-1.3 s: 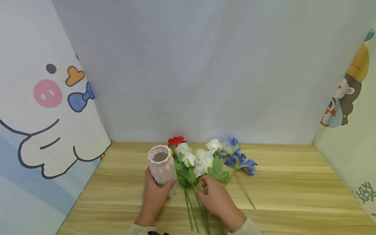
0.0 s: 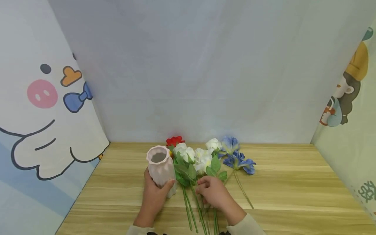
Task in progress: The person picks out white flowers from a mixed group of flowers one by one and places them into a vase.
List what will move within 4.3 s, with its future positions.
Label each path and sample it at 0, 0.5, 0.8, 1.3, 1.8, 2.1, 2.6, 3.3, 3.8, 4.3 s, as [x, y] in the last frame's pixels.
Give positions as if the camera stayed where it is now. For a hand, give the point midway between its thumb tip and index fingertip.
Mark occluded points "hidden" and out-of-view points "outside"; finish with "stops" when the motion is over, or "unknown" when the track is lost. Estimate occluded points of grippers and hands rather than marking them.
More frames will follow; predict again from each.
small white rose with dark leaves: [188, 155] [194, 139] [200, 131] [228, 118] [237, 109] [242, 107] [238, 95] [224, 96] [209, 111] [208, 116]
right hand: [194, 181] [195, 170] [195, 163] [203, 150] [203, 139] [201, 134] [199, 126] [189, 128] [179, 139] [176, 141]

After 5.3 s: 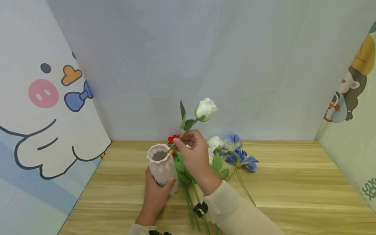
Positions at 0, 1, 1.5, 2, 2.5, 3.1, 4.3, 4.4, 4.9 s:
small white rose with dark leaves: [204, 111] [183, 117] [167, 141] stops
right hand: [176, 138] [165, 146] [170, 151] [184, 150] [199, 158] [205, 168] [206, 179] stops

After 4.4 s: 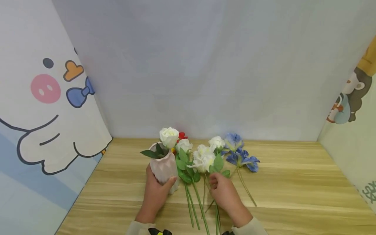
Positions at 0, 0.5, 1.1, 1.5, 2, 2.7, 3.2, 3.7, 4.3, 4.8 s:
white iris: [204, 159] [203, 158] [206, 156] [207, 154] [211, 146] [217, 138] [221, 129] [226, 120] [233, 111] [236, 107]
right hand: [206, 180] [207, 178] [205, 174] [204, 173] [204, 166] [203, 157] [199, 146] [198, 136] [204, 127] [204, 123]

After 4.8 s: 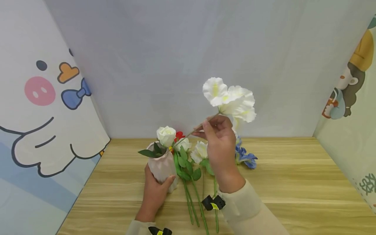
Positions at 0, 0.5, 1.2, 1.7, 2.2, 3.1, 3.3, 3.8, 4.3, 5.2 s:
white iris: [231, 103] [223, 105] [209, 117] [206, 127] [200, 133] [185, 142] [183, 143] [175, 148] [166, 149] [163, 150]
right hand: [201, 121] [196, 124] [185, 134] [181, 138] [175, 141] unknown

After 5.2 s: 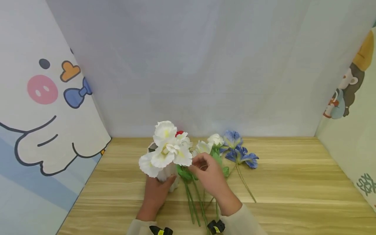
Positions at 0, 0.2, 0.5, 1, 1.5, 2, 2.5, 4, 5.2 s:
large white rose with green leaves: [216, 141] [216, 141] [216, 141] [216, 141] [216, 141] [215, 141] [215, 141] [213, 133] [226, 119]
right hand: [188, 162] [196, 163] [205, 163] [215, 165] [214, 170] [212, 177] [211, 178] [209, 172] [208, 166]

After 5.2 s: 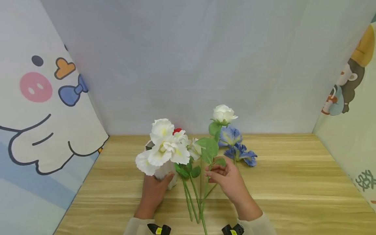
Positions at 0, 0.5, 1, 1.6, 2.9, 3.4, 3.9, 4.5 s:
large white rose with green leaves: [223, 116] [229, 110] [256, 109] [274, 112] [263, 100] [240, 102] [217, 107] [198, 106]
right hand: [206, 164] [206, 161] [205, 157] [203, 144] [190, 127] [179, 135] [168, 140] [164, 145]

